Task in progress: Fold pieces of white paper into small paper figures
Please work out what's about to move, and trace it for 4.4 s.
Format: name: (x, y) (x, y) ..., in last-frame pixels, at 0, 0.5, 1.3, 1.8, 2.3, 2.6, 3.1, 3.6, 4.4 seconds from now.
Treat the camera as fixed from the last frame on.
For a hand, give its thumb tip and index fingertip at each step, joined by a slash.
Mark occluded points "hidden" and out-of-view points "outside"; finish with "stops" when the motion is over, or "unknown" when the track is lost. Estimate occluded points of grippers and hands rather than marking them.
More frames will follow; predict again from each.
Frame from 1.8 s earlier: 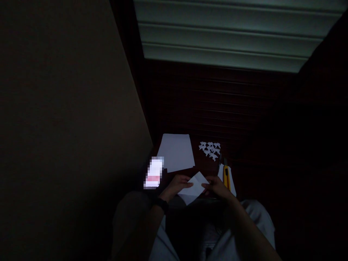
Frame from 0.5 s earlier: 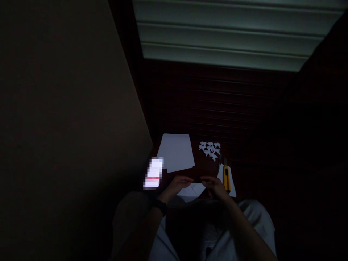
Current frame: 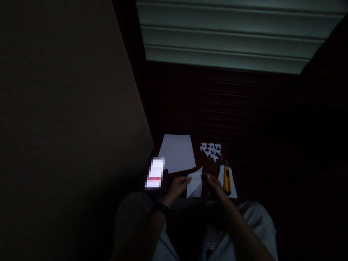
folded white paper: (195, 183) (197, 191) (203, 190) (203, 188) (204, 188) (204, 189) (204, 192) (205, 195) (203, 190)
right hand: (207, 176)/(203, 174) (203, 182)/(199, 183) (205, 184)/(205, 186) (207, 183)/(206, 184) (207, 183)/(206, 185) (207, 184)/(205, 185) (205, 187)/(203, 185) (207, 188)/(203, 182) (207, 183)/(204, 180)

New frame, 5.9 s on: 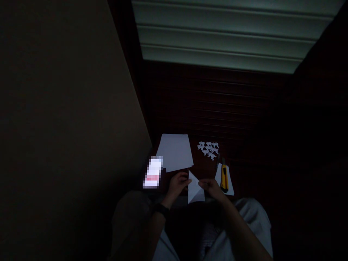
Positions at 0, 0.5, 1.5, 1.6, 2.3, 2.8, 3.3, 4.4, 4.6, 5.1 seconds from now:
folded white paper: (195, 188) (195, 194) (192, 197) stops
left hand: (190, 181)/(188, 176) (193, 185)/(191, 184) (195, 192)/(195, 186) (195, 191)/(195, 184) (193, 188)/(194, 184) stops
right hand: (201, 183)/(197, 184) (200, 183)/(198, 175) (201, 183)/(204, 185) (201, 182)/(204, 185) (200, 182)/(201, 185) (200, 182)/(201, 184) (200, 184)/(198, 183) (200, 184)/(198, 184) (200, 184)/(198, 184) (201, 184)/(199, 182)

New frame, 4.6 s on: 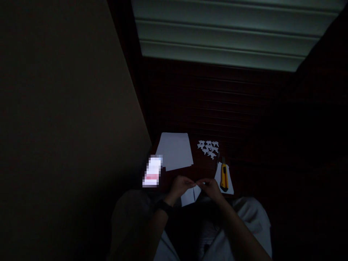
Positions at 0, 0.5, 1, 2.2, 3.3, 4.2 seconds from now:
right hand: (199, 183)/(197, 183) (201, 183)/(199, 181) (202, 182)/(201, 182) (202, 183)/(200, 183) (202, 182)/(201, 181) (198, 184)/(200, 173)

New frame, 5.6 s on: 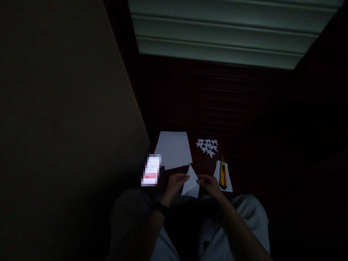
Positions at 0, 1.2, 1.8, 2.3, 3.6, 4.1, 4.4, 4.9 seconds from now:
left hand: (189, 176)/(189, 177) (190, 180)/(189, 180) (190, 178)/(190, 180) (191, 181)/(191, 182) (192, 183)/(191, 184) (192, 185)/(191, 182) (192, 184)/(191, 179) (191, 182)/(193, 179)
right hand: (199, 181)/(197, 177) (198, 182)/(196, 179) (199, 180)/(196, 180) (198, 181)/(196, 183) (197, 183)/(199, 187) stops

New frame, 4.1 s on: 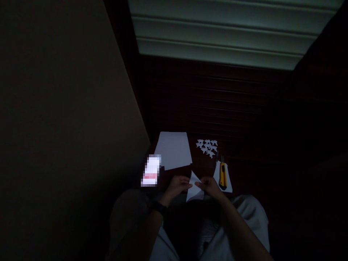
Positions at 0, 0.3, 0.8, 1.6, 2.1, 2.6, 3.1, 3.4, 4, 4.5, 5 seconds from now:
folded white paper: (195, 188) (194, 186) (193, 187) (193, 189) (192, 193) stops
right hand: (198, 183)/(200, 186) (198, 181)/(201, 185) (198, 182)/(201, 187) (197, 183)/(201, 187) (198, 180)/(202, 185) (199, 179)/(202, 184) (199, 180)/(204, 184) (200, 179)/(202, 182) (201, 178)/(201, 180) (201, 178)/(204, 182) (202, 175)/(203, 181)

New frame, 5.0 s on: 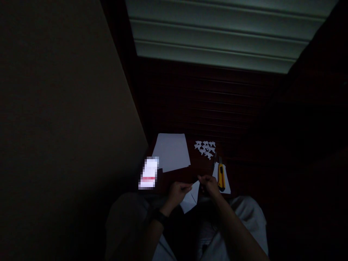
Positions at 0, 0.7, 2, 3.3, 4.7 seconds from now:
folded white paper: (190, 198) (190, 197) (190, 193) (188, 190) (193, 193)
left hand: (192, 188)/(194, 185) (191, 187)/(193, 184) (189, 183)/(190, 180) (190, 183)/(190, 181) (190, 177)/(189, 178)
right hand: (200, 176)/(202, 183) (198, 179)/(200, 184) (195, 183)/(198, 188) (195, 187)/(198, 191) (195, 182)/(195, 181)

